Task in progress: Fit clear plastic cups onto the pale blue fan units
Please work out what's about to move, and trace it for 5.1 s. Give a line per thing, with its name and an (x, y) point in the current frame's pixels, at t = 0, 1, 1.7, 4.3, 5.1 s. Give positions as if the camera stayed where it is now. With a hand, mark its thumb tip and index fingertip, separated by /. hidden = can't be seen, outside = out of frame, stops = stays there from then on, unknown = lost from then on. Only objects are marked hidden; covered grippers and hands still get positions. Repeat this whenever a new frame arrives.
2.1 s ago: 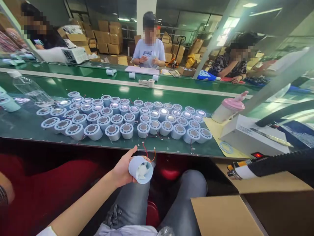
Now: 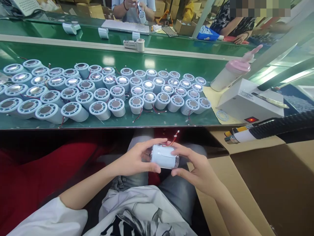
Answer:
pale blue fan unit: (163, 157) (168, 161) (168, 163) (157, 54) (157, 54)
clear plastic cup: (170, 158) (174, 162) (176, 164) (156, 57) (156, 57)
pale blue fan unit: (117, 107) (117, 107) (117, 107) (138, 116) (168, 146)
clear plastic cup: hidden hidden hidden (199, 160) (180, 153)
left hand: (162, 170)/(167, 141) (161, 181)/(172, 145) (161, 181)/(174, 151) (145, 113)/(142, 109) (176, 162)/(176, 138)
right hand: (171, 171)/(171, 155) (180, 155)/(176, 151) (176, 144)/(165, 169) (202, 170)/(199, 151) (180, 151)/(179, 157)

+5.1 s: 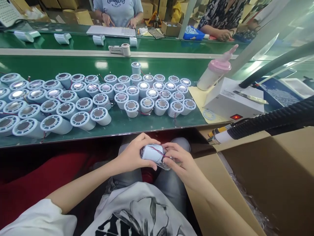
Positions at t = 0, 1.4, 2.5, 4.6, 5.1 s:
pale blue fan unit: (153, 154) (159, 162) (157, 164) (147, 64) (147, 64)
clear plastic cup: (163, 161) (166, 163) (164, 165) (147, 67) (147, 67)
pale blue fan unit: (132, 108) (132, 108) (132, 108) (132, 108) (128, 120)
left hand: (159, 170)/(160, 144) (155, 182)/(164, 146) (157, 177)/(163, 148) (139, 91)/(127, 92) (133, 114)/(130, 114)
right hand: (164, 158)/(164, 164) (172, 169)/(168, 152) (174, 175)/(167, 146) unknown

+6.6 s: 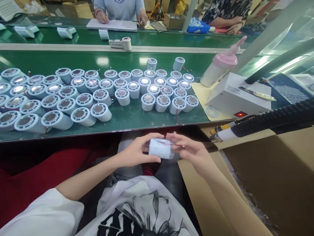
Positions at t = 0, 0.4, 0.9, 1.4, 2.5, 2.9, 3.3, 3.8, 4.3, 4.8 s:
pale blue fan unit: (160, 148) (160, 153) (161, 157) (161, 159) (163, 162) (135, 146) (36, 92) (39, 93) stops
clear plastic cup: (169, 149) (167, 154) (167, 158) (168, 160) (170, 163) (179, 159) (186, 159) (193, 160) (167, 147) (166, 151)
pale blue fan unit: (148, 102) (148, 102) (148, 102) (148, 102) (148, 102) (148, 102) (148, 102) (145, 101) (145, 151) (153, 152)
left hand: (162, 162)/(165, 138) (159, 168)/(165, 138) (155, 176)/(166, 142) (154, 176)/(166, 143) (153, 178)/(168, 147) (132, 157)/(134, 132) (44, 95)/(30, 90) (151, 105)/(143, 98) (149, 134)/(155, 144) (157, 158)/(160, 147)
right hand: (173, 153)/(171, 150) (168, 165)/(167, 146) (170, 167)/(169, 146) (172, 157)/(169, 148) (176, 154)/(170, 154) (189, 156)/(182, 154) unknown

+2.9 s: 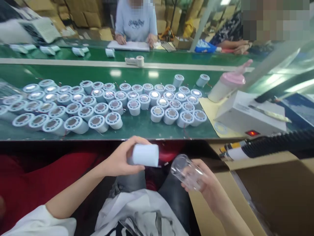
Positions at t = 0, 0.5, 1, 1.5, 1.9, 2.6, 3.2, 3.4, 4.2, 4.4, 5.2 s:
pale blue fan unit: (145, 155) (66, 100) (69, 101) (69, 101) (69, 101) (69, 101) hidden hidden hidden hidden hidden
clear plastic cup: (187, 173) (195, 175) (203, 176) (175, 159) (174, 164) (175, 167) (176, 175) (176, 176) (178, 178) (190, 176) (189, 173)
pale blue fan unit: (157, 114) (157, 114) (155, 112) (154, 162) (161, 163) (168, 165) (169, 173) (170, 174) (170, 176) (165, 172) (70, 104)
left hand: (141, 166)/(145, 142) (72, 102)/(63, 98) (161, 117)/(154, 110) (159, 144)/(163, 155) (165, 170)/(168, 158) (168, 179)/(175, 154) (162, 193)/(177, 158) (161, 192)/(177, 160) (159, 192)/(173, 158) (157, 189)/(167, 160) (125, 101)/(111, 100)

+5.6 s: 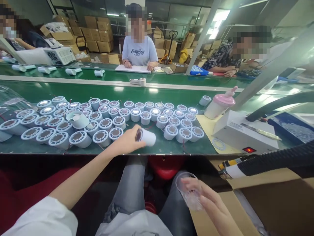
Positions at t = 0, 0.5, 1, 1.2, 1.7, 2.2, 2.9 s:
clear plastic cup: (190, 191) (175, 179) (176, 184) (173, 185) (174, 184) (174, 190) (175, 195)
pale blue fan unit: (146, 137) (159, 186) (162, 180) (164, 181) (165, 181) (167, 188) (168, 192)
left hand: (144, 143)/(143, 135) (168, 182)/(169, 183) (168, 193)/(168, 170) (165, 201)/(170, 171) (164, 193)/(169, 168) (163, 209)/(172, 172) (160, 213)/(174, 177)
right hand: (198, 194)/(187, 189) (176, 190)/(168, 180) (170, 187)/(173, 187) (173, 181)/(175, 188) (173, 198)/(171, 176) (177, 202)/(174, 182) (180, 184)/(176, 184)

